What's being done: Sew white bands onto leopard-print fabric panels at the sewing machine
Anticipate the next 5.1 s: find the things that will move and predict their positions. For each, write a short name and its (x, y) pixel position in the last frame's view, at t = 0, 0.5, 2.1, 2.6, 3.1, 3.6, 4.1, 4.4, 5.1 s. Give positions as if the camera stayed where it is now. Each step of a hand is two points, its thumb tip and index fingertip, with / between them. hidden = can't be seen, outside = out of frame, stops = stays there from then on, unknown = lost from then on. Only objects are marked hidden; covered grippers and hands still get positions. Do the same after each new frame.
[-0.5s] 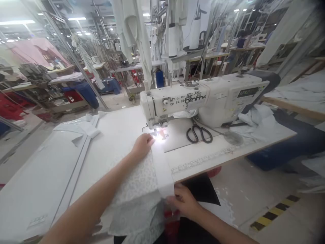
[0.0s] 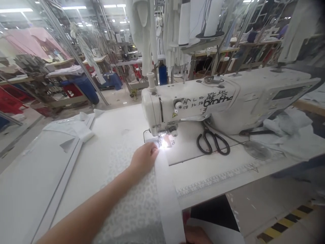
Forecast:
leopard-print fabric panel: (133, 200) (135, 198) (125, 182) (128, 186) (125, 176) (123, 178) (121, 175) stops
white fabric band: (166, 193) (168, 192) (170, 190) (167, 186) (168, 183) (167, 186) (163, 181) (163, 179) (165, 171)
left hand: (157, 150)/(156, 153) (158, 150)/(156, 152) (164, 176)/(166, 163) (159, 151)/(160, 144) (160, 172)/(159, 159) (162, 180)/(166, 171) (161, 175)/(163, 160) (158, 157)/(159, 146) (163, 229)/(181, 216)

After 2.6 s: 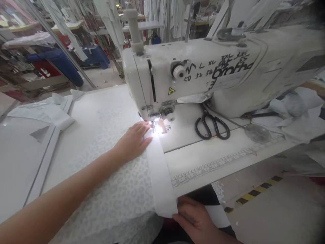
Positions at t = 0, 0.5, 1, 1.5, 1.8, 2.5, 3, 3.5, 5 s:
leopard-print fabric panel: (116, 180) (112, 170) (108, 173) (106, 169) (106, 168) (104, 168) (109, 176) (114, 173) (104, 152)
white fabric band: (160, 176) (162, 173) (161, 177) (156, 172) (156, 170) (158, 160) (164, 177) (165, 175) (155, 153)
left hand: (152, 139)/(152, 131) (152, 162)/(151, 148) (155, 171)/(160, 160) (154, 166)/(156, 149) (150, 146)/(152, 134) (157, 220)/(176, 207) outside/(185, 241) outside/(188, 243) (154, 168)/(155, 150)
right hand: (177, 215)/(174, 223) (180, 220)/(183, 229) (188, 227)/(172, 227) (174, 197)/(170, 209) (165, 165)/(164, 175) (189, 215)/(178, 202) outside/(183, 243) outside (173, 187)/(170, 194)

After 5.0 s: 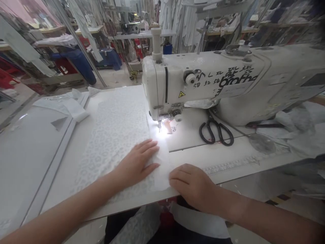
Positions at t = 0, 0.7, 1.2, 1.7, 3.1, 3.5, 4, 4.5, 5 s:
leopard-print fabric panel: (116, 142) (117, 124) (117, 117) (116, 116) (113, 151) (115, 170) (124, 175) (123, 173) (127, 172)
white fabric band: (160, 149) (153, 126) (149, 117) (149, 116) (122, 110) (121, 133) (117, 138) (112, 135) (111, 132)
left hand: (158, 163)/(160, 147) (156, 151)/(162, 143) (154, 142)/(161, 133) (154, 142)/(160, 132) unknown
right hand: (175, 182)/(171, 188) (165, 140)/(163, 145) (164, 137)/(161, 136) (165, 138)/(161, 134) (172, 132)/(168, 127) (167, 142)/(165, 137) (169, 146)/(163, 139) (167, 146)/(163, 138) (166, 142)/(162, 130)

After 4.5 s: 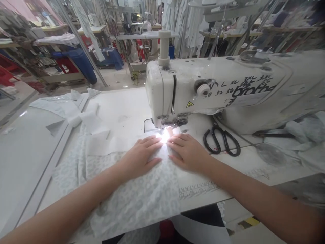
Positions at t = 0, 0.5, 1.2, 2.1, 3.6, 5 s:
leopard-print fabric panel: (122, 186) (127, 185) (127, 182) outside outside (77, 221)
white fabric band: (112, 144) (110, 140) (104, 140) (91, 189) (108, 197) (102, 172)
black scissors: (219, 138) (219, 138) (218, 135) outside outside (245, 154)
left hand: (161, 159)/(166, 145) (159, 149)/(164, 137) (154, 126)/(154, 128) outside/(183, 237) (174, 242)/(174, 237) (146, 178)/(156, 168)
right hand: (170, 155)/(166, 147) (169, 151)/(165, 138) (217, 142)/(224, 140) outside outside outside/(161, 235)

